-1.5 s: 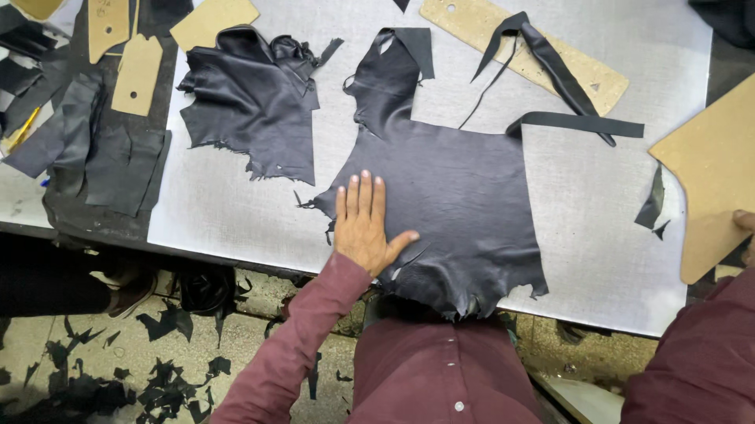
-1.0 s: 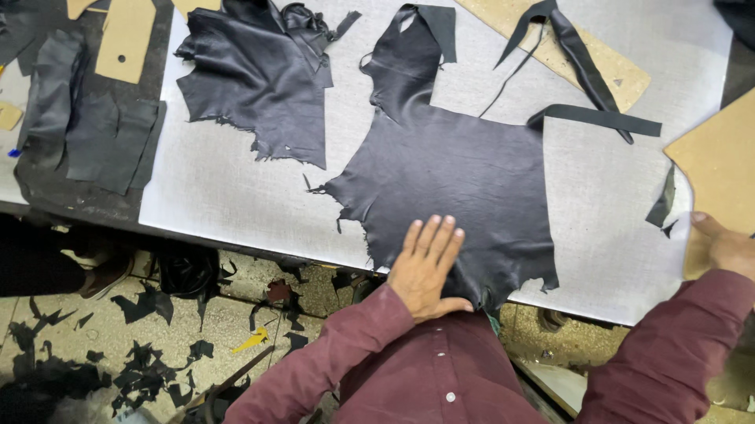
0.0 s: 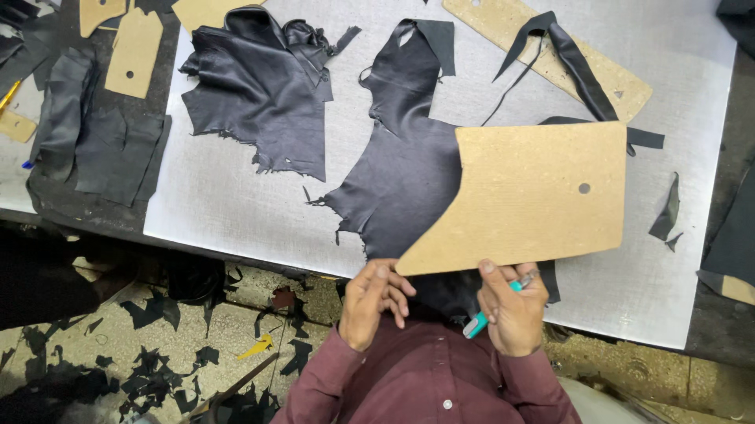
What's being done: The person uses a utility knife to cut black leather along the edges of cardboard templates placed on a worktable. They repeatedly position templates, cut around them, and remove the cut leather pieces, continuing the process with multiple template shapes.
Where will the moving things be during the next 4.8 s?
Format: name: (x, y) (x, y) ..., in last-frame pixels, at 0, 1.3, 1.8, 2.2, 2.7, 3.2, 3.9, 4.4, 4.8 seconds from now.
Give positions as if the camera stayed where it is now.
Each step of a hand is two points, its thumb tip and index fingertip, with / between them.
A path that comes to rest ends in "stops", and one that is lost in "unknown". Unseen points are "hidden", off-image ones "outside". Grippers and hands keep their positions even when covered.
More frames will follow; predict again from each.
large curved cardboard template: (531, 198) (455, 198) (469, 201) (461, 200) (457, 201) (449, 203) (447, 202) (448, 200) (461, 199)
teal utility knife: (498, 306) (521, 287) (525, 282) (521, 279) (516, 280) (512, 284) (508, 282) (511, 282) (515, 279)
ragged black leather hide: (407, 194) (407, 194) (407, 194) (407, 194) (407, 194) (407, 194) (407, 194) (407, 194) (428, 265)
left hand: (391, 270)/(404, 264) (337, 211)/(336, 200) (312, 203)/(315, 191) (332, 216)/(335, 205) (333, 217)/(333, 211) (329, 219)/(331, 210) (326, 220)/(328, 212) (325, 217)/(327, 209) (321, 211)/(318, 203)
right hand: (484, 270)/(487, 258) (503, 266)/(512, 249) (504, 268)/(513, 251) (503, 266)/(510, 251) (501, 268)/(507, 250) (499, 271)/(504, 253) (496, 268)/(502, 254) (498, 267)/(502, 251) (497, 261)/(506, 251)

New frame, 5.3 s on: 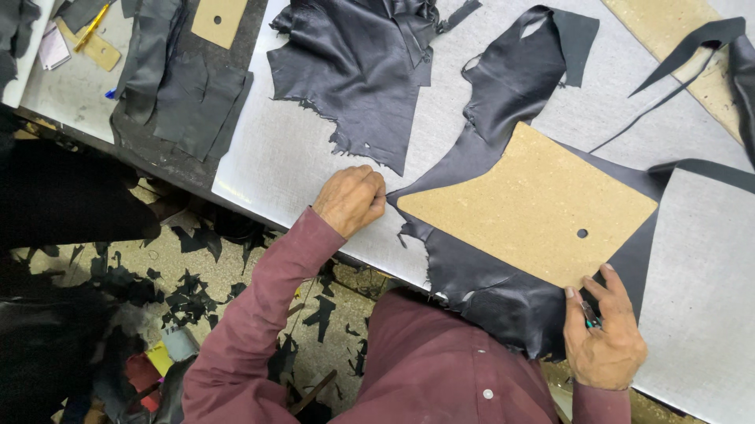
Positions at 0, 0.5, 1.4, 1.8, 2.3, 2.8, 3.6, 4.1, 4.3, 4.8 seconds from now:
large curved cardboard template: (540, 207) (538, 209) (525, 217) (527, 214) (537, 211) (555, 215) (534, 219) (526, 215) (525, 215) (521, 221)
teal utility knife: (590, 316) (587, 318) (580, 326) (581, 325) (647, 337) (501, 277) (588, 324) (624, 330) (639, 333) (654, 223)
ragged black leather hide: (495, 289) (525, 305) stops
left hand: (379, 195)/(375, 194) (403, 212)/(408, 200) (393, 213)/(398, 203) (393, 212)/(398, 201) (363, 177)/(370, 163) (459, 193)/(491, 203) (441, 208)/(503, 211) (436, 216)/(498, 208) (480, 228)/(538, 208) (536, 274)/(612, 212)
right hand: (571, 291)/(587, 286) (570, 293)/(586, 284) (563, 302)/(578, 291) (564, 299)/(578, 288) (626, 332)/(650, 318) (450, 258)/(442, 237) (515, 299)/(513, 271) (636, 339)/(643, 322) (627, 324)/(642, 311) (643, 229)/(664, 218)

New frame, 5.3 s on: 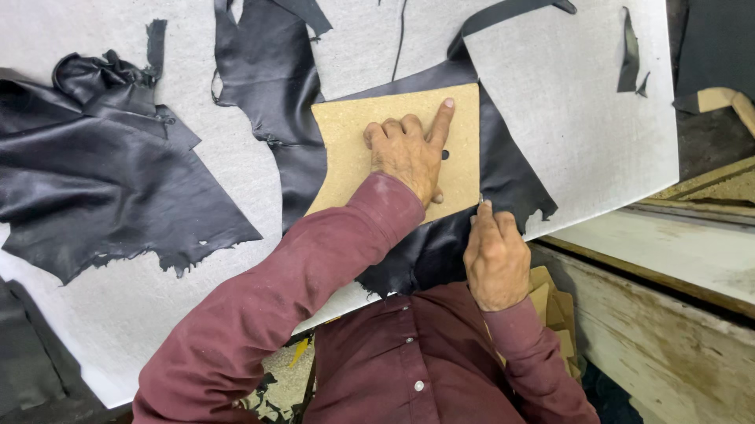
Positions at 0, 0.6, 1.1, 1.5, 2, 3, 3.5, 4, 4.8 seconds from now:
large curved cardboard template: (395, 159) (390, 159) (392, 164) (388, 171) (391, 163) (402, 142) (403, 178) (403, 164) (397, 152)
teal utility knife: (484, 210) (535, 169) (369, 86) (418, 95) (545, 78) (356, 165) (374, 81) outside (339, 190)
left hand: (438, 203)/(446, 102) (435, 190)/(422, 110) (414, 196)/(358, 126) (412, 202)/(355, 134) (414, 199)/(355, 128) (440, 277)/(383, 215) (449, 292)/(386, 226) (451, 292)/(387, 229) (339, 181)/(369, 162)
right hand: (478, 218)/(483, 201) (526, 171)/(534, 154) (343, 106)/(312, 90) (361, 125)/(332, 98) (546, 87)/(541, 75) (328, 228)/(291, 217) (374, 151)/(339, 159) (336, 49)/(303, 67) (307, 269)/(298, 254)

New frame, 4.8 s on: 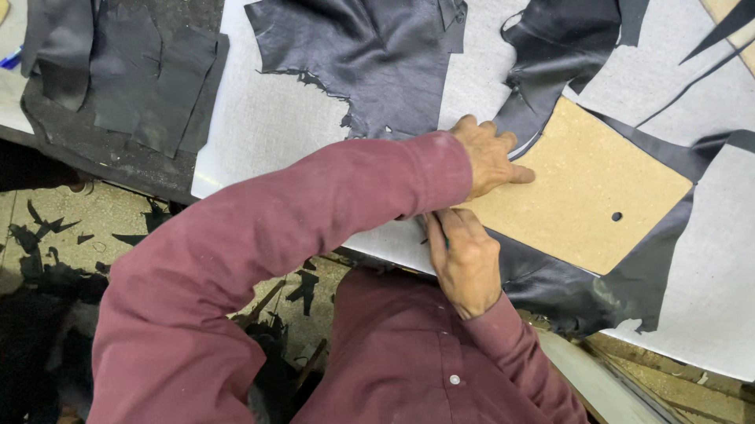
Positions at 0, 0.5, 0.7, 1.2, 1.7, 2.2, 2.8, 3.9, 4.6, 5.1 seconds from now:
large curved cardboard template: (569, 191) (579, 191) (584, 190) (563, 198) outside (484, 3) stops
teal utility knife: (520, 183) (451, 272) (566, 269) (572, 281) (720, 301) outside (613, 285) (600, 260) hidden hidden
matte dark gray leather panel: outside outside outside outside outside outside (554, 191) (464, 184) outside outside
glossy black leather panel: hidden hidden hidden hidden (533, 186) (561, 191) (605, 130) (449, 260) hidden hidden
left hand: (499, 176)/(530, 180) (480, 186)/(513, 177) (468, 201)/(507, 165) (445, 206)/(435, 184) (348, 75)/(329, 54) (456, 186)/(437, 174) (453, 169)/(435, 148) (437, 190)/(428, 182) unknown
right hand: (431, 222)/(436, 205) (444, 268)/(450, 249) (552, 269)/(569, 252) (561, 258)/(585, 246) (721, 277)/(744, 268) outside (550, 238)/(580, 208) (583, 236)/(637, 213) unknown

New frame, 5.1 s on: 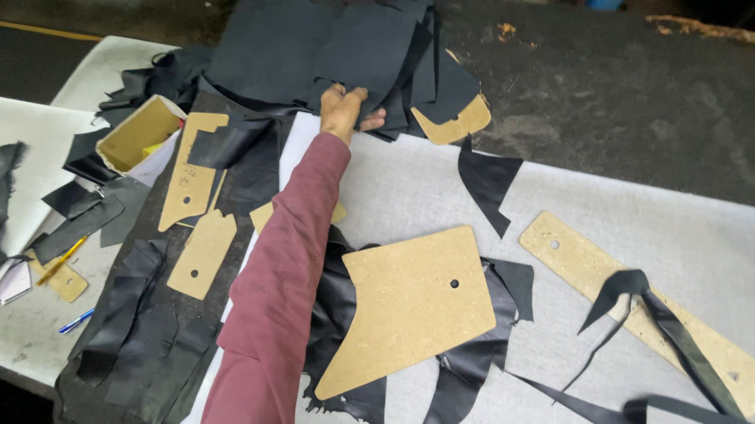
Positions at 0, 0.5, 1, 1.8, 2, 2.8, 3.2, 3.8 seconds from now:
large curved cardboard template: (407, 304) (407, 304) (420, 297) outside outside hidden hidden hidden
matte dark gray leather panel: (360, 59) (363, 86) (363, 86) hidden hidden hidden hidden hidden
left hand: (369, 84)/(363, 85) (383, 207)/(361, 178) (407, 282)/(398, 256) outside outside outside outside outside

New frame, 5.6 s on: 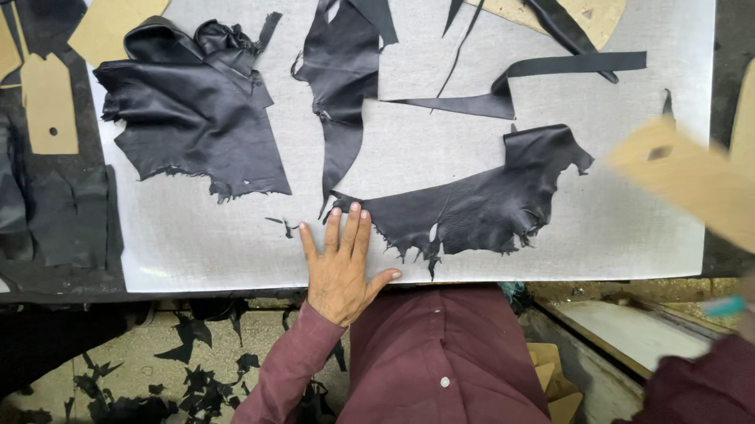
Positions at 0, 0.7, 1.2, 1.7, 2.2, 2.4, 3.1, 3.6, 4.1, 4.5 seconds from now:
teal utility knife: (725, 306) (535, 301) (471, 278) (473, 260) (476, 242) (460, 238) (513, 201) (523, 234) (529, 211) (519, 206)
narrow cardboard template with hole: (696, 179) (447, 203) (444, 204) (463, 202) (459, 206) (459, 208) (442, 204) (441, 209) (381, 140) (383, 137)
left hand: (395, 270)/(362, 215) (397, 236)/(397, 205) (393, 197)/(404, 175) (447, 200)/(485, 194) (445, 201)/(488, 193) (441, 204)/(486, 192) (446, 216)/(471, 184) (454, 224)/(481, 194) (408, 182)/(397, 150) (438, 195)/(422, 189)
right hand: (697, 228)/(707, 221) (525, 294)/(530, 280) (458, 274)/(464, 253) (392, 244)/(388, 224) (422, 257)/(406, 237) (406, 258)/(392, 238) (511, 215)/(518, 199) (527, 249)/(530, 230) (526, 210)/(531, 200) (498, 198)/(515, 185)

